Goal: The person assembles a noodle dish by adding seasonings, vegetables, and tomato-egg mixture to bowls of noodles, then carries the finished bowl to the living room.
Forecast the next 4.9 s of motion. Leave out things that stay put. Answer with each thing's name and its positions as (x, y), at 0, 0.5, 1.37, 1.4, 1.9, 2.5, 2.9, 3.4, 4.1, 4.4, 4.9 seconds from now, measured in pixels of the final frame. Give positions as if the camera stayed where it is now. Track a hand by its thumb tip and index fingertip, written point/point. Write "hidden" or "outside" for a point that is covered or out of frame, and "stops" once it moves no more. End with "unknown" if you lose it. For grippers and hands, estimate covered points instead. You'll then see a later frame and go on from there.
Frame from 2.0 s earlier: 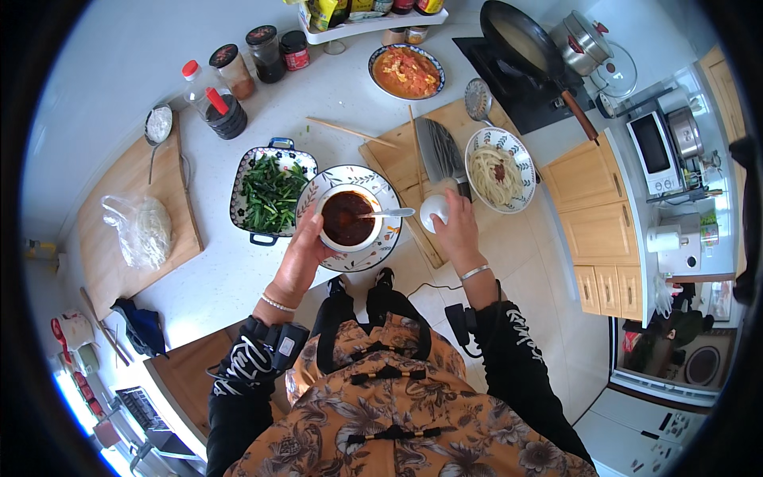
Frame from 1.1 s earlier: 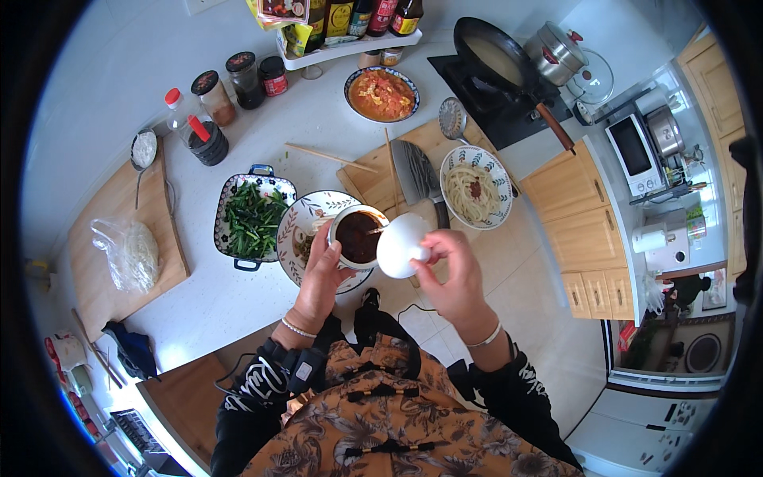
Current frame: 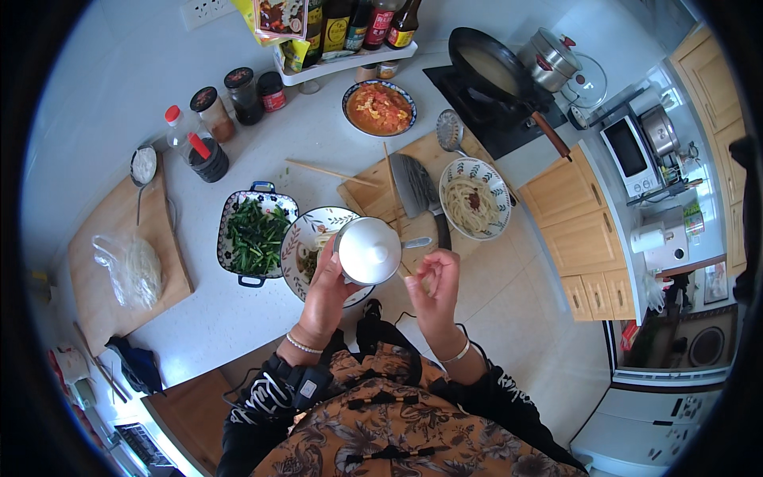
white ceramic chili jar: (361, 256) (368, 261) (322, 258) (322, 258) (331, 249) (338, 241) (347, 234) (370, 184) outside outside outside
white ceramic jar lid: (370, 250) (373, 255) (323, 251) (322, 251) (332, 249) (339, 233) (346, 225) (374, 163) outside outside outside
small metal spoon: (414, 243) (399, 243) (375, 244) (375, 245) (386, 249) (392, 237) (404, 229) (440, 160) outside outside outside
left hand: (336, 253)/(348, 234) (341, 260)/(349, 233) (291, 249)/(317, 233) (285, 249)/(315, 234) (293, 242)/(311, 223) (361, 271)/(311, 208) (366, 266)/(321, 201) (387, 220)/(350, 128) outside outside outside
right hand: (400, 277)/(422, 246) (407, 247)/(395, 225) (354, 237)/(349, 218) (354, 237)/(349, 219) (371, 237)/(354, 217) (380, 229)/(364, 209) (392, 223)/(376, 198) (429, 155)/(404, 141) outside outside outside

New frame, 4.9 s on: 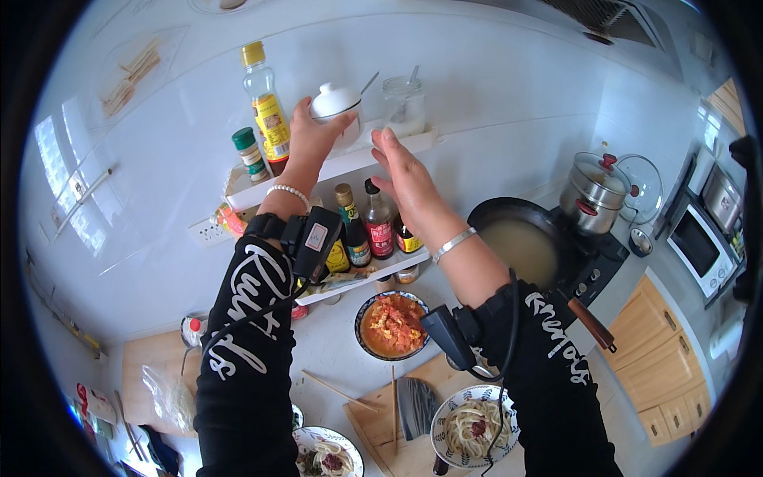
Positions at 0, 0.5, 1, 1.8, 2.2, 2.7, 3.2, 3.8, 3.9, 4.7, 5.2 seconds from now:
white ceramic jar lid: (334, 100) (347, 112) hidden hidden hidden hidden hidden hidden hidden hidden hidden
clear sauce bottle with red handle: (194, 335) (194, 335) (194, 335) (194, 335) (194, 335) (194, 335) (194, 335) (194, 335) (194, 335) (211, 343) outside
red bottle cap: (194, 324) (194, 324) (194, 324) (194, 324) (194, 324) (194, 324) (194, 324) (194, 324) (194, 324) (196, 299) outside
left hand: (351, 116)/(308, 104) (361, 128)/(316, 113) (339, 134)/(312, 110) (234, 435)/(236, 422) (257, 444)/(261, 447) outside outside/(424, 460) (262, 389)/(262, 377) (234, 368)/(235, 358) (197, 336)/(204, 327) outside
right hand: (387, 131)/(378, 140) (381, 139)/(372, 142) (364, 144)/(359, 145) (405, 468)/(390, 449) outside (420, 472)/(397, 465) (432, 471)/(398, 460) (409, 468)/outside (408, 469)/outside outside outside

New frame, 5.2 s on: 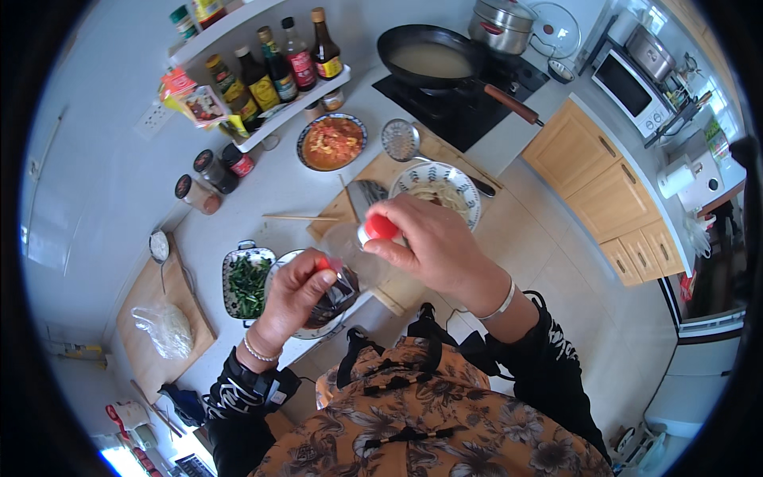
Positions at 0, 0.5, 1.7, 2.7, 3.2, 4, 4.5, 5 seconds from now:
clear sauce bottle with red handle: (342, 271) (391, 254) (385, 251) (384, 252) (385, 257) stops
red bottle cap: (379, 227) (488, 212) (478, 243) (475, 243) (465, 247) stops
left hand: (331, 272)/(334, 273) (390, 253)/(386, 255) (387, 246)/(380, 249) (380, 248)/(376, 251) (383, 254)/(379, 257) (391, 250)/(382, 253) (391, 248)/(383, 251) (383, 259)/(381, 260)
right hand: (372, 245)/(376, 209) (481, 225)/(478, 206) (472, 254)/(471, 240) (471, 255)/(468, 242) (461, 258)/(458, 244) (468, 257)/(466, 245) (468, 256)/(465, 244) (463, 257)/(460, 243)

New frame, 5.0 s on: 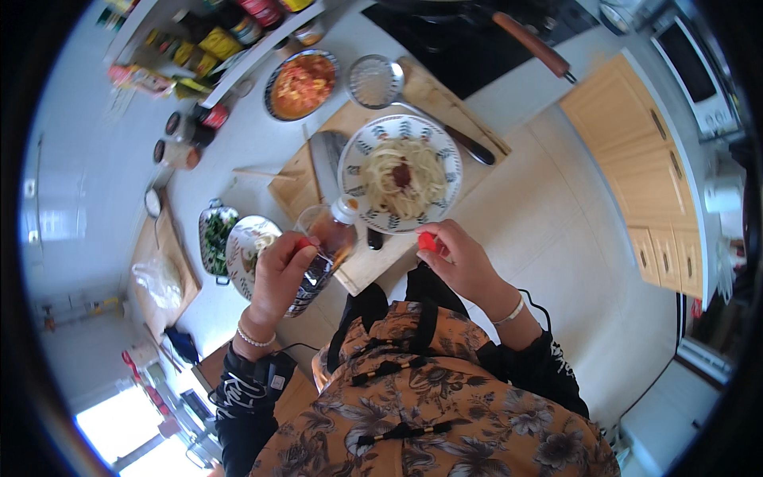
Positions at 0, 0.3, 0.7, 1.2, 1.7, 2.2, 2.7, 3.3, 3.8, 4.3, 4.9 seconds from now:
clear sauce bottle with red handle: (320, 247) (271, 294) (240, 326) (226, 321) (228, 320) (228, 319) (229, 320) (230, 319) (229, 320) (188, 300) (156, 217)
red bottle cap: (427, 242) (348, 259) (264, 291) (238, 301) (239, 301) (234, 301) (226, 298) (235, 292) (192, 308) (138, 303) (122, 202)
left hand: (310, 251)/(311, 249) (257, 301)/(261, 302) (237, 321)/(239, 323) (235, 320)/(234, 319) (237, 318)/(236, 318) (237, 317)/(235, 318) (239, 318)/(238, 318) (239, 317)/(237, 317) (233, 323)/(233, 321) (185, 310)/(191, 308) (136, 224)/(143, 220)
right hand: (423, 253)/(423, 232) (376, 263)/(371, 242) (316, 284)/(301, 268) (297, 294)/(277, 278) (297, 296)/(279, 279) (291, 297)/(274, 279) (270, 295)/(257, 279) (274, 290)/(261, 275) (241, 300)/(225, 287) (171, 298)/(171, 274) (222, 192)/(223, 185)

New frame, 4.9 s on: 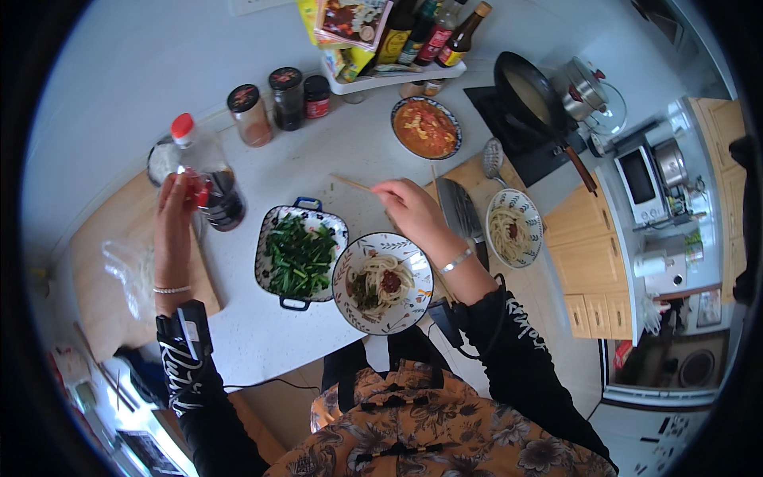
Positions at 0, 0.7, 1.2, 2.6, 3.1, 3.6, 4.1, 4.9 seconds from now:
clear sauce bottle with red handle: (210, 182) (197, 137) stops
red bottle cap: (182, 125) (169, 99) (176, 95) stops
wooden chopstick: (367, 188) (369, 195) (365, 200) (479, 262) (419, 255) (404, 271) (391, 241) (461, 259)
wooden chopstick: (438, 197) (438, 197) (438, 197) (468, 290) (422, 258) (413, 282) (453, 256) (469, 245)
left hand: (179, 177)/(192, 176) (175, 137)/(182, 130) (325, 196)/(329, 177) (424, 283)/(433, 270) (418, 319)/(433, 315) (392, 341)/(412, 337) (382, 324)/(398, 310) (305, 324)/(309, 318)
right hand: (384, 196)/(380, 189) (401, 210)/(403, 199) (406, 202)/(405, 197) (483, 287)/(479, 302) (446, 303)/(434, 293) (426, 300)/(416, 282) (444, 290)/(434, 294) (500, 244)/(479, 260)

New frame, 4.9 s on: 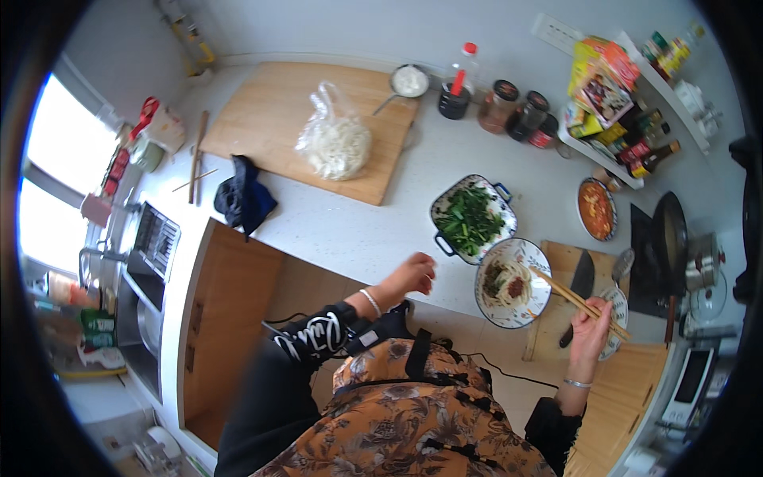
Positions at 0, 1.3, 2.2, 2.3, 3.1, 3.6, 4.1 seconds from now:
wooden chopstick: (578, 301) (547, 292) (554, 338) (553, 337) (574, 348) (600, 374) (619, 370)
wooden chopstick: (578, 305) (533, 296) (545, 333) (544, 334) (565, 343) (597, 368) (615, 368)
square floral dish of greens: (472, 218) (503, 247) (536, 277) (535, 276) (551, 281) (601, 316) (598, 303)
clump of cooked greens: hidden hidden hidden hidden (547, 286) (596, 315) (622, 320)
left hand: (435, 266)/(438, 266) (449, 277)/(464, 265) (480, 302)/(493, 292) (478, 301)/(491, 291) (497, 303)/(509, 293) (555, 333)/(563, 325) (557, 325)/(563, 315)
right hand: (611, 303)/(591, 306) (552, 308)/(544, 299) (566, 338)/(549, 333) (568, 338)/(550, 333) (590, 354)/(576, 346) (610, 381)/(601, 372) (627, 385)/(620, 374)

